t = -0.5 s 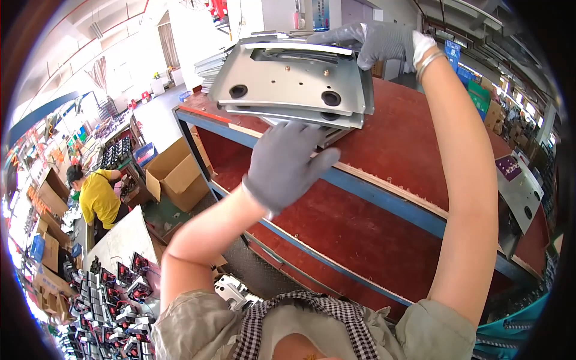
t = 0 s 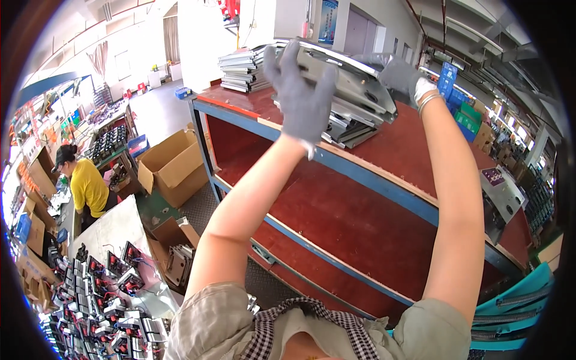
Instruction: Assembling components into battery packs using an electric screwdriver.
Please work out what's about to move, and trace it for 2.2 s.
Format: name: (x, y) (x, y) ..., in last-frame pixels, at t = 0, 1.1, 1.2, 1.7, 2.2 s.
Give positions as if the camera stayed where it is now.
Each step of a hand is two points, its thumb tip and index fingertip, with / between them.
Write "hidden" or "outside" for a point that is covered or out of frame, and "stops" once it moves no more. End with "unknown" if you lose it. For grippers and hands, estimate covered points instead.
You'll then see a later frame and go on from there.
stack of silver metal plates: (347, 93) (335, 100) (339, 100) (307, 122) (169, 331)
left hand: (331, 72)/(296, 44) (292, 130)/(301, 136) (315, 122)/(299, 133) (293, 157)/(283, 142) (179, 355)/(170, 341)
right hand: (386, 79)/(361, 62) (378, 73)/(369, 72) (381, 78)/(371, 77) (362, 88)/(353, 71) (204, 324)/(178, 302)

